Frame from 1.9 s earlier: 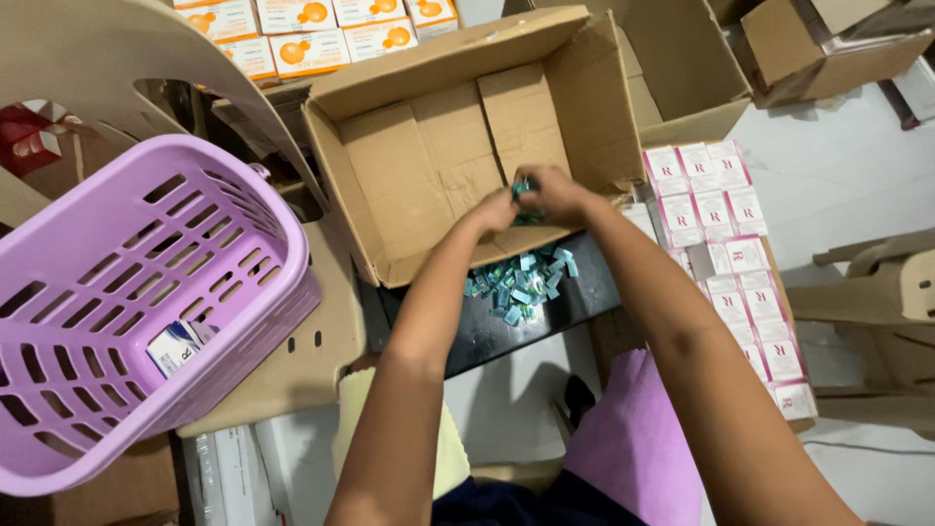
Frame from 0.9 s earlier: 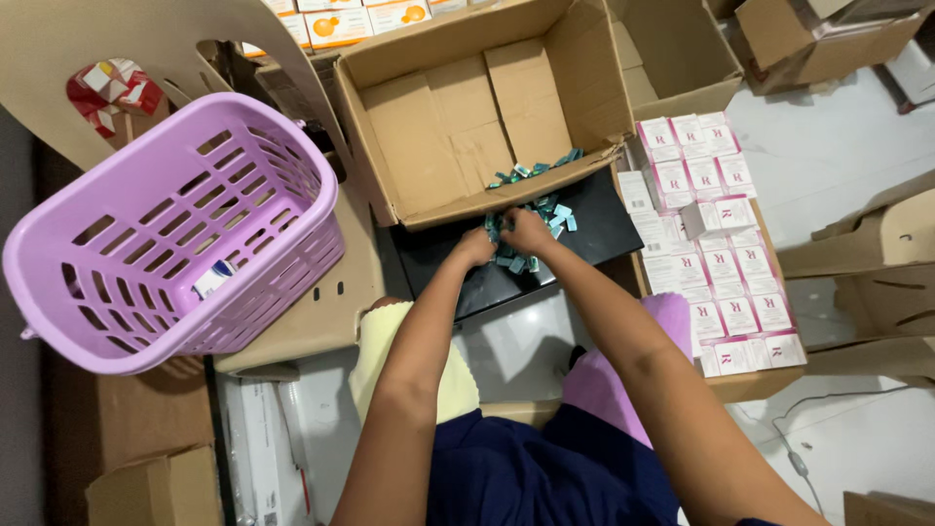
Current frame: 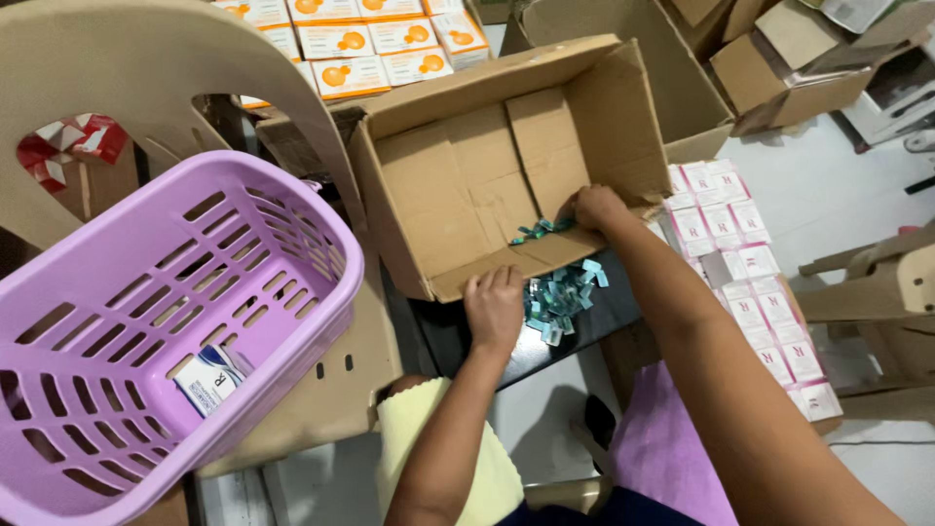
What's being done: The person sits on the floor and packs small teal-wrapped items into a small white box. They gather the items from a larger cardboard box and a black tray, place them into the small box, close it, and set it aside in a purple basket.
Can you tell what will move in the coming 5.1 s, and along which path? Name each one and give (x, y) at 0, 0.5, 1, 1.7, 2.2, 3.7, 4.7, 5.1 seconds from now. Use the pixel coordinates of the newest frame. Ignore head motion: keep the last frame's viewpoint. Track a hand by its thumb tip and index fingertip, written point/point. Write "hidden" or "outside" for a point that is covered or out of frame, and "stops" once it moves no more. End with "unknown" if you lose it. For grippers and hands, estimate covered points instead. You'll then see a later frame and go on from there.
right hand: (572, 202)/(583, 196) (550, 197)/(544, 191) (597, 184)/(592, 183) (530, 206)/(517, 199) (574, 187)/(580, 184) (515, 223)/(516, 219) (573, 263)/(582, 245) (593, 224)/(596, 219)

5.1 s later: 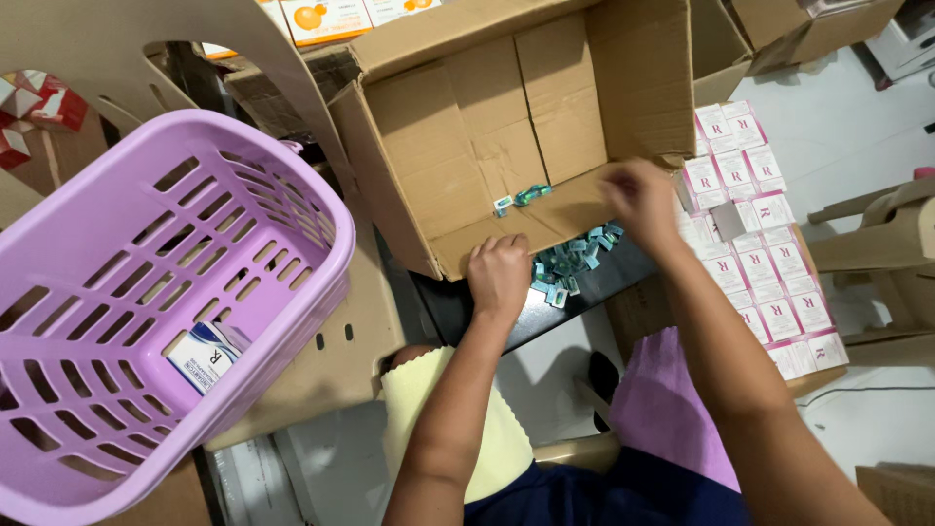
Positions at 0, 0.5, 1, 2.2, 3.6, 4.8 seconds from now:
large open cardboard box: (508, 120) (518, 126) (510, 133) (511, 137) (503, 141) (495, 143)
left hand: (529, 254)/(522, 247) (536, 268)/(515, 246) (502, 265)/(487, 245) (499, 264)/(491, 250) (481, 263)/(471, 255) (478, 258)/(471, 255)
right hand: (608, 187)/(611, 182) (475, 170)/(464, 190) (498, 214)/(499, 194) (501, 205)/(492, 201) (452, 242)/(442, 224) (618, 256)/(622, 247)

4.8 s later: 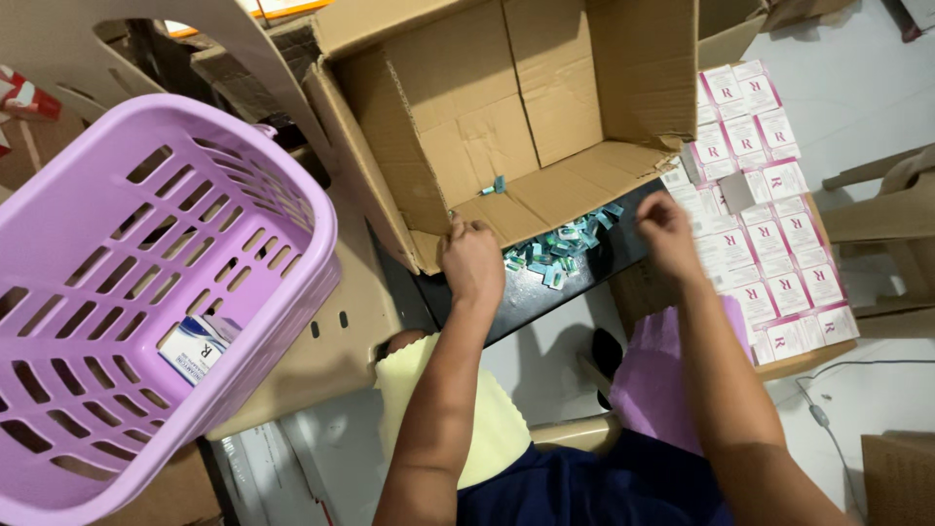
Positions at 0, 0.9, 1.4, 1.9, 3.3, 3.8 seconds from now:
large open cardboard box: (497, 105) (504, 100) (506, 99) (524, 96) (516, 96) (571, 93)
left hand: (481, 231)/(475, 228) (478, 237)/(474, 233) (476, 244)/(470, 240) (488, 254)/(462, 231) (437, 204)/(432, 199) (565, 232)/(557, 225)
right hand: (631, 224)/(636, 215) (478, 197)/(468, 193) (637, 181)/(637, 173) (650, 226)/(651, 220) (594, 215)/(600, 202) (586, 206)/(586, 197)

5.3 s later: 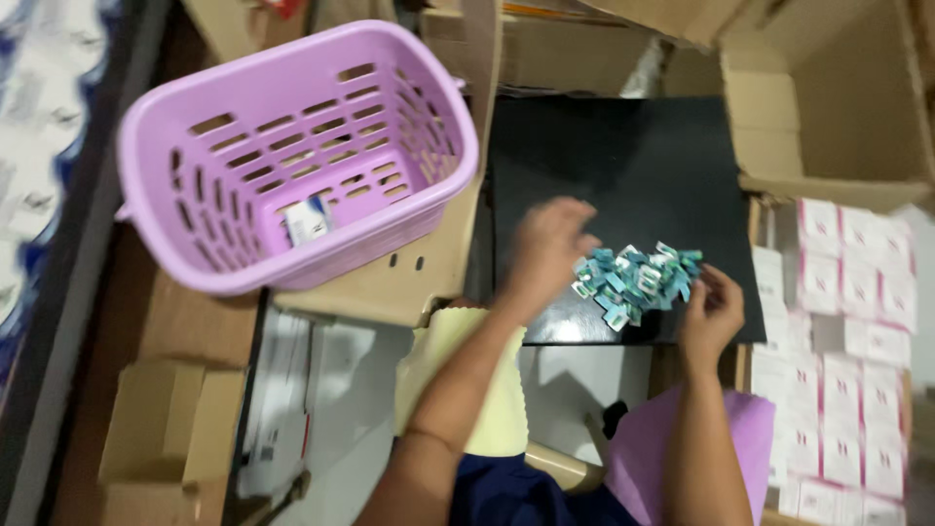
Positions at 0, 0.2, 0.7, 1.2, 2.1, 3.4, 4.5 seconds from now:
small white and blue box: (307, 221) (307, 221) (312, 211) (336, 127) (730, 243) (674, 234) (676, 209)
left hand: (590, 243)/(585, 212) (379, 155)/(379, 143) (318, 220)/(310, 204) (244, 132)/(248, 113) (709, 191)/(731, 176) (630, 231)/(631, 200) (656, 246)/(657, 191)
right hand: (699, 275)/(708, 260) (684, 275)/(691, 259) (697, 267)/(701, 253) (723, 269)/(727, 260) (701, 273)/(745, 230) (707, 243)/(714, 241) (692, 239)/(694, 226)

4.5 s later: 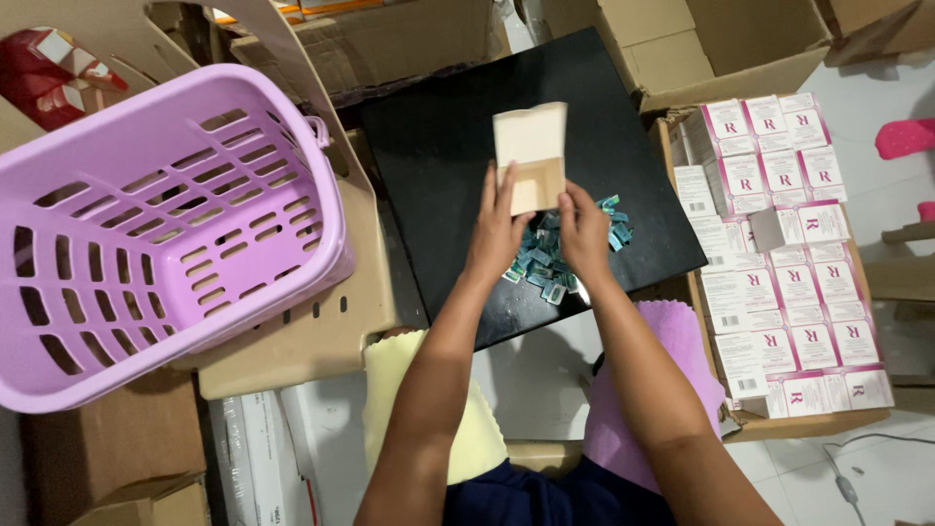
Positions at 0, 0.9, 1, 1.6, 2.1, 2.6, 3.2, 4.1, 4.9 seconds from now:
left hand: (532, 214)/(510, 162) (499, 274)/(495, 245) (502, 275)/(500, 248) (504, 253)/(502, 253) (512, 203)/(512, 175) (498, 258)/(501, 258) (498, 255)/(497, 256) (503, 264)/(506, 265) (508, 216)/(502, 204)
right hand: (561, 197)/(561, 182) (573, 247)/(573, 225) (569, 244)/(568, 225) (571, 212)/(580, 192) (551, 237)/(546, 228) (530, 258)/(525, 253) (541, 269)/(544, 260) (533, 263)/(526, 255) (549, 235)/(549, 224)

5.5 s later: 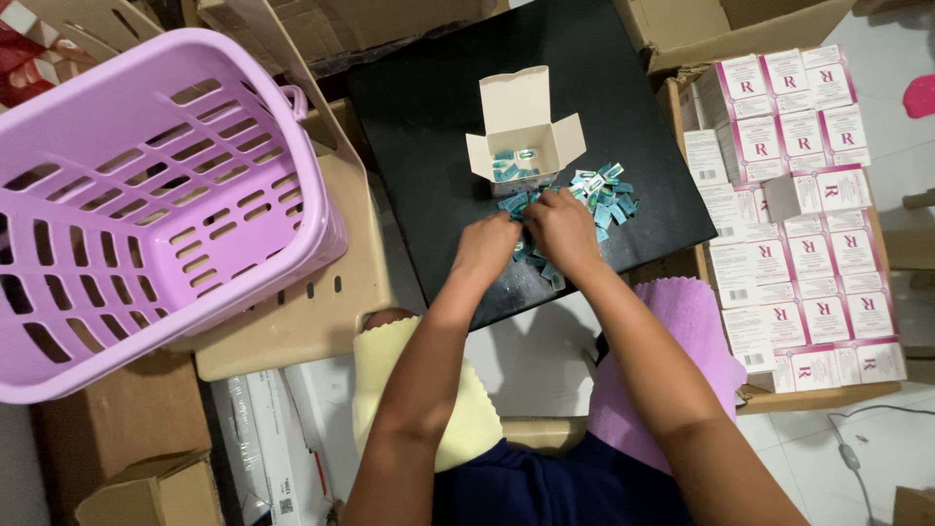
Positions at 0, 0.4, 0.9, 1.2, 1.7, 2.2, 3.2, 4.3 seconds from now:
left hand: (508, 234)/(512, 233) (489, 188)/(489, 166) (482, 229)/(482, 214) (485, 226)/(488, 228) (522, 183)/(514, 168) (536, 269)/(532, 242) (525, 200)/(524, 179) (519, 198)/(515, 187)
right hand: (529, 226)/(529, 215) (522, 231)/(522, 223) (511, 224)/(509, 212) (509, 239)/(506, 234) (602, 182)/(613, 146) (566, 236)/(556, 225) (563, 218)/(557, 208) (542, 231)/(534, 226)

